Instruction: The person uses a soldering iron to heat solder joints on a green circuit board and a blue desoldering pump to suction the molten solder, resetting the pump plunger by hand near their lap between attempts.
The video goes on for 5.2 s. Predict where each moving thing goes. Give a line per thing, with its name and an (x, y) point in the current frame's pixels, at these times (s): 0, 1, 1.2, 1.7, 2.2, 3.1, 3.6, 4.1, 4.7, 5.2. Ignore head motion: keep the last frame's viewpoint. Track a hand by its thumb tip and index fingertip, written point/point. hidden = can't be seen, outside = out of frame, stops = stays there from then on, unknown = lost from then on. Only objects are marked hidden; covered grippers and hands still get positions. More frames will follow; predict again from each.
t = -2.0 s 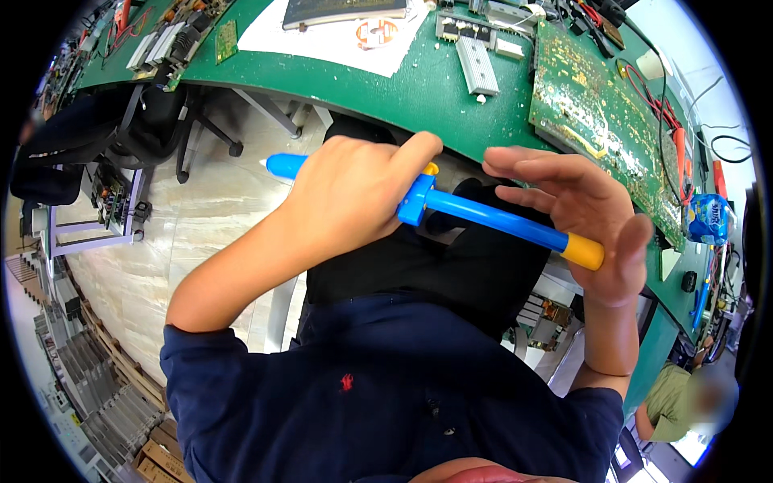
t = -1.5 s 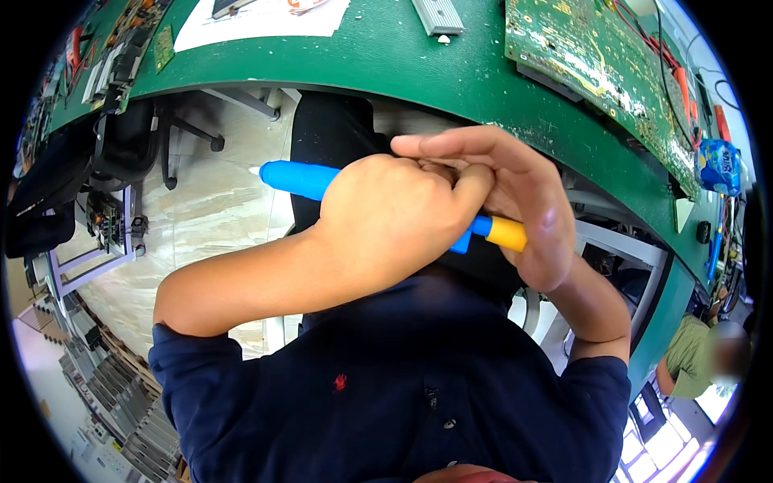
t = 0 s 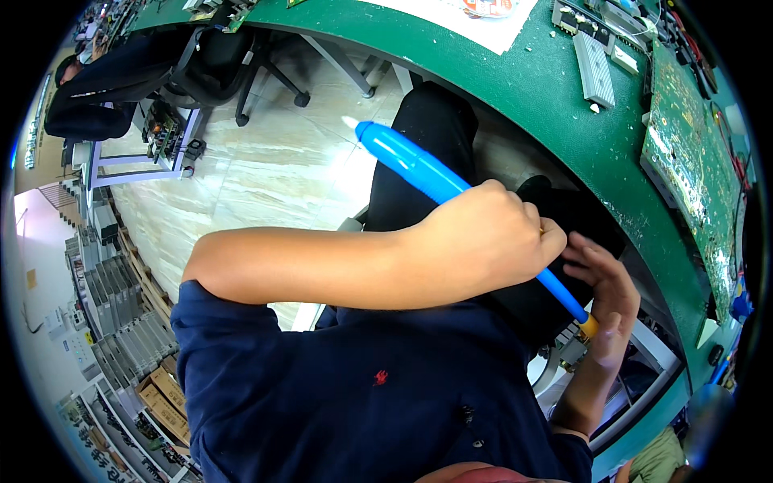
blue desoldering pump: (471, 203) (467, 252) (467, 243) (474, 233) (481, 246) outside outside outside outside outside
left hand: (515, 248)/(529, 225) (489, 278)/(489, 272) (495, 278)/(492, 274) (503, 284)/(498, 281) (484, 257)/(496, 241) unknown
right hand: (620, 324)/(585, 248) (578, 270)/(519, 241) (571, 275)/(525, 252) (563, 277)/(532, 258) (601, 296)/(564, 271) unknown

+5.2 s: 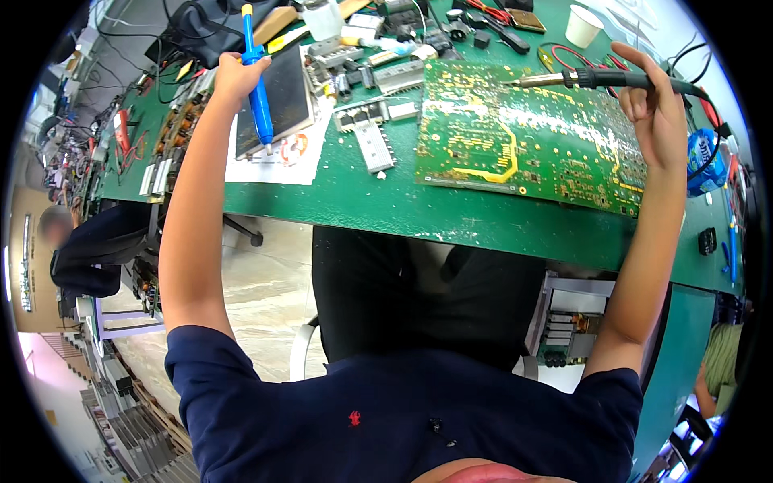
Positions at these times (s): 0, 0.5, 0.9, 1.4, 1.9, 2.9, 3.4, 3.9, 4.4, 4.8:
blue desoldering pump: (256, 80) (267, 94) stops
black-handled soldering iron: (592, 78) (609, 62) (596, 60) (581, 84) (586, 87) (581, 77) stops
solder wire: hidden hidden (391, 62) (421, 74) (425, 79) hidden hidden hidden hidden hidden
left hand: (269, 57)/(250, 61) (361, 98)/(364, 70) (389, 64)/(394, 57) (449, 63)/(454, 64) (457, 68)/(458, 66) (464, 71)/(466, 66) (465, 69)/(466, 64) (470, 73)/(470, 67) stops
right hand: (647, 60)/(624, 64) (676, 70)/(626, 53) (640, 64)/(622, 57) (627, 68)/(606, 68) (631, 73)/(605, 68) (609, 52)/(591, 65) (609, 52)/(592, 65) (610, 50)/(593, 62) stops

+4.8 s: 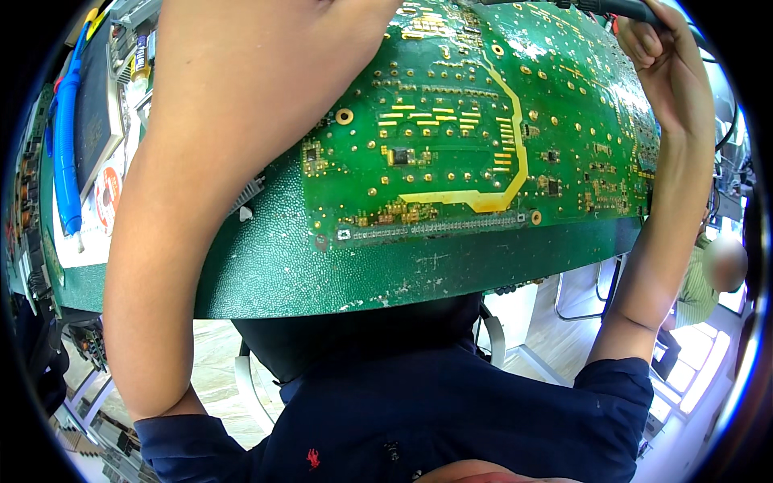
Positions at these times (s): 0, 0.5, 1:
black-handled soldering iron: (601, 4) (596, 5) (580, 3)

